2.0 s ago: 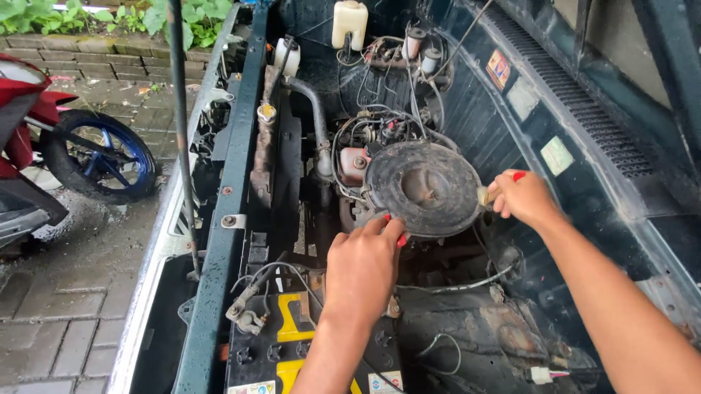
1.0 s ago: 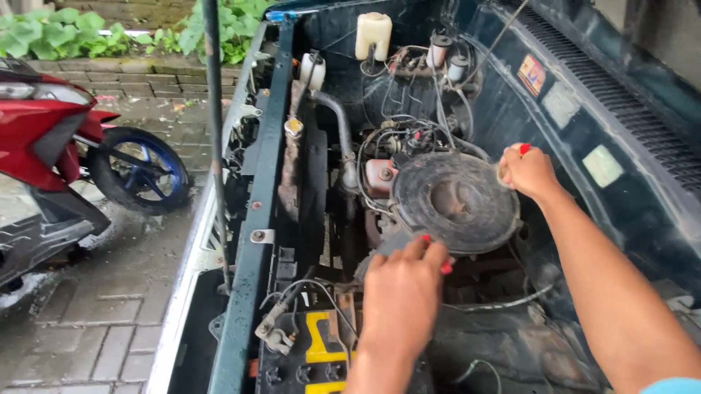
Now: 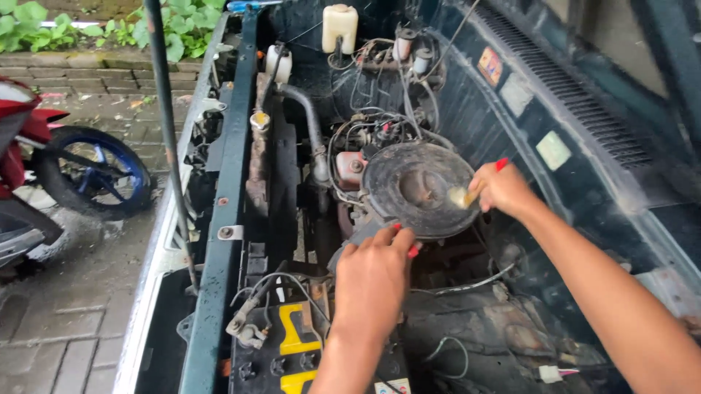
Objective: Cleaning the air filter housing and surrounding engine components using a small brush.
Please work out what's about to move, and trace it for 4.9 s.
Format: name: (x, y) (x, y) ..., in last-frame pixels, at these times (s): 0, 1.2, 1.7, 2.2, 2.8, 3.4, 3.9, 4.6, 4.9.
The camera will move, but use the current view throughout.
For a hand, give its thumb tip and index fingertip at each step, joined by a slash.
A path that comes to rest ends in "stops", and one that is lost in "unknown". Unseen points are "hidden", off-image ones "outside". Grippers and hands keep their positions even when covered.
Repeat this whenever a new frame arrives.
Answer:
small red-handled brush with pale bristles: (479, 185) (480, 203) (493, 194) (496, 183) (481, 198) (480, 209) (450, 217) (418, 226) (449, 218)
red-handled tool with dark tip: (409, 245) (403, 242) (408, 242) (415, 246) (417, 245) (415, 245) (411, 245) (399, 240) (368, 225)
left hand: (408, 250)/(407, 244) (403, 247)/(405, 234) (410, 249)/(410, 237) (415, 253)/(417, 240) (419, 253)/(418, 241) (416, 252)/(418, 238) (412, 252)/(414, 238) (398, 243)/(400, 230) (378, 223)/(375, 211)
right hand: (482, 179)/(473, 192) (473, 200)/(470, 217) (485, 190)/(477, 202) (495, 194)/(486, 186) (478, 206)/(480, 203) (477, 212)/(474, 215) (449, 213)/(442, 222) (414, 224)/(405, 227) (444, 223)/(434, 223)

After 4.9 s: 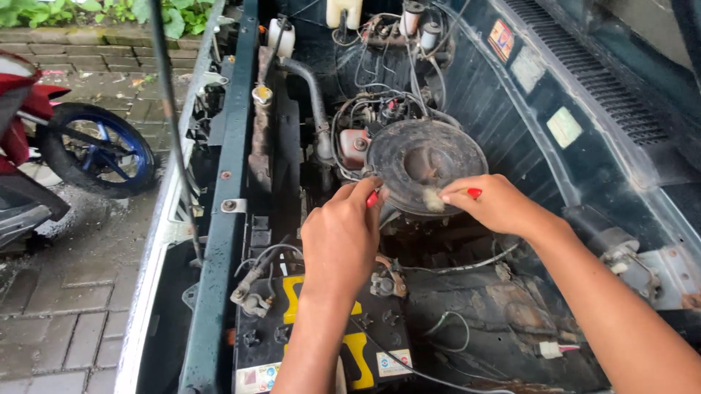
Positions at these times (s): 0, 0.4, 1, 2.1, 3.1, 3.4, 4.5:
small red-handled brush with pale bristles: (453, 196) (387, 182) (414, 195) (391, 139) (428, 127) (373, 130) (396, 179)
red-handled tool with dark tip: (372, 199) (367, 196) (368, 201) (373, 206) (384, 208) (401, 214) (400, 213)
left hand: (383, 196)/(380, 185) (375, 191)/(374, 181) (378, 195)/(375, 186) (381, 201)/(378, 191) (388, 206)/(383, 202) (401, 212)/(399, 208) (404, 214)/(400, 209)
right hand: (448, 201)/(439, 201) (384, 185)/(375, 186) (412, 205)/(412, 209) (390, 150)/(389, 151) (425, 132)/(432, 143) (374, 133)/(368, 136) (401, 182)/(389, 189)

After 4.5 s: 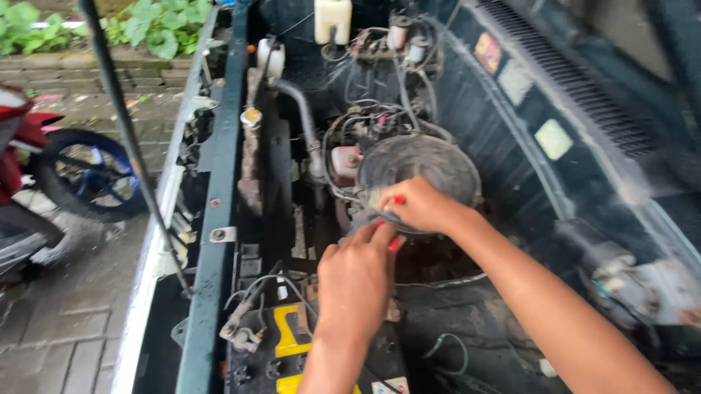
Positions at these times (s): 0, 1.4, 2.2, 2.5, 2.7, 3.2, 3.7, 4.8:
small red-handled brush with pale bristles: (388, 200) (446, 226) (432, 264) (442, 304) (437, 301) (457, 299) (442, 303) (464, 303)
red-handled tool with dark tip: (391, 241) (367, 247) (377, 253) (411, 275) (431, 297) (424, 296) (420, 293) (417, 292)
left hand: (395, 241)/(391, 236) (373, 251)/(379, 243) (381, 260)/(380, 255) (419, 283)/(413, 277) (430, 302)/(430, 298) (412, 302)/(425, 290) (424, 297)/(428, 288) (416, 297)/(419, 287)
right hand: (393, 204)/(381, 210) (433, 239)/(426, 232) (429, 260)/(452, 283) (432, 306)/(452, 321) (429, 310)/(436, 326) (456, 299)/(453, 310) (442, 303)/(434, 313) (453, 295)/(454, 311)

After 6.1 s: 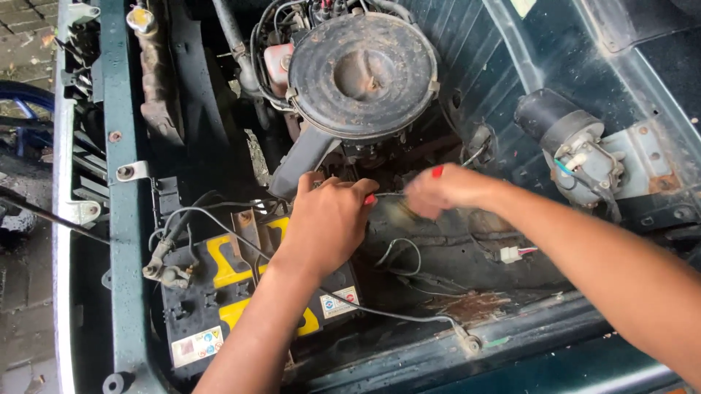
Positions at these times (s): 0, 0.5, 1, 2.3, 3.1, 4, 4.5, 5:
small red-handled brush with pale bristles: (423, 190) (437, 201) (440, 201) (387, 219) (403, 229) (403, 207) (423, 228) (449, 217)
left hand: (364, 204)/(367, 193) (357, 205)/(363, 192) (360, 204)/(366, 193) (356, 202)/(359, 193) (360, 199)/(359, 198) (378, 205)/(381, 198) (378, 208)/(376, 204) (377, 204)/(375, 199)
right hand: (418, 189)/(414, 200) (424, 197)/(427, 209) (435, 197)/(428, 209) (380, 226)/(371, 223) (391, 222)/(399, 234) (411, 200)/(401, 215) (410, 225)/(418, 238) (435, 208)/(452, 219)

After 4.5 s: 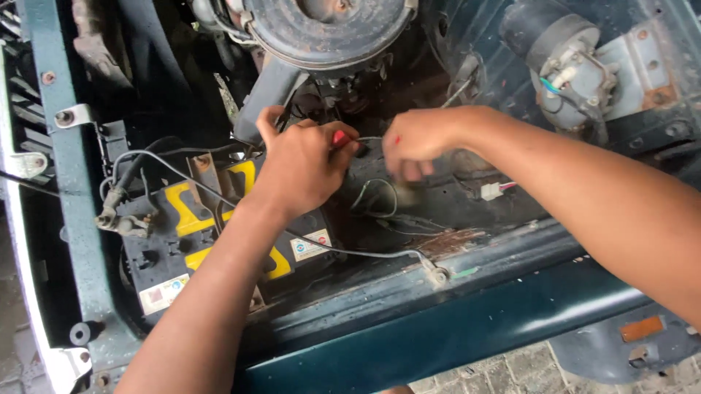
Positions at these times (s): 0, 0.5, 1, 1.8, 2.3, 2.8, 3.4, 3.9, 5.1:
small red-handled brush with pale bristles: (401, 167) (430, 154) (403, 146) (438, 130) (457, 117) hidden hidden (426, 141) (406, 174)
red-handled tool with dark tip: (341, 138) (340, 134) (350, 142) (379, 159) (388, 161) (398, 167) (387, 154) stops
left hand: (349, 145)/(349, 142) (346, 140)/(346, 136) (353, 149)/(353, 145) (386, 168)/(389, 159) (393, 171)/(381, 167) (402, 175)/(392, 180) (396, 169)/(383, 171) (396, 171)/(380, 179) (388, 168)/(376, 166)
right hand: (387, 165)/(396, 178) (415, 146)/(433, 157) (394, 138)/(400, 151) (431, 118)/(441, 130) (418, 83)/(437, 104) (408, 95)/(425, 101) (412, 100)/(430, 108) (416, 132)/(432, 147) (396, 160)/(405, 179)

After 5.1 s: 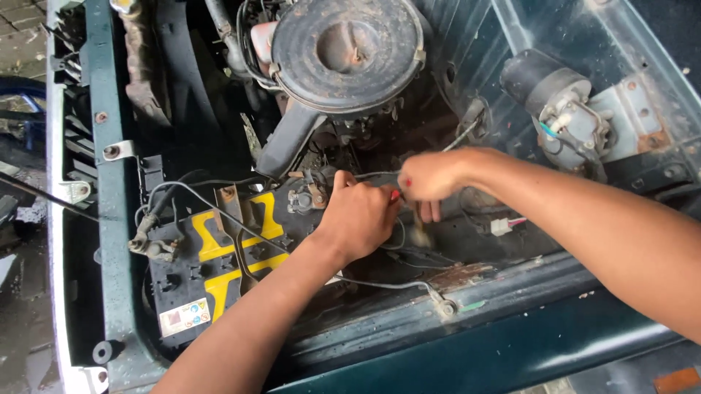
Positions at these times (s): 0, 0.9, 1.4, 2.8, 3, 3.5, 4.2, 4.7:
small red-handled brush with pale bristles: (414, 209) (437, 149) (456, 155) (396, 163) (431, 164) (403, 156) (366, 196) (372, 175)
red-handled tool with dark tip: (394, 195) (392, 198) (395, 197) (391, 193) (382, 187) (376, 167) (352, 103) (337, 119)
left hand: (397, 204)/(386, 201) (394, 206)/(386, 204) (391, 207)/(385, 202) (383, 198)/(380, 194) (369, 191)/(366, 191) (362, 165)/(362, 164) (355, 117)/(347, 130) (346, 127)/(338, 144)
right hand: (404, 196)/(413, 214) (447, 161)/(444, 155) (461, 158)/(461, 133) (387, 160)/(388, 171) (427, 172)/(434, 175) (404, 166)/(404, 165) (360, 209)/(362, 213) (366, 183)/(367, 195)

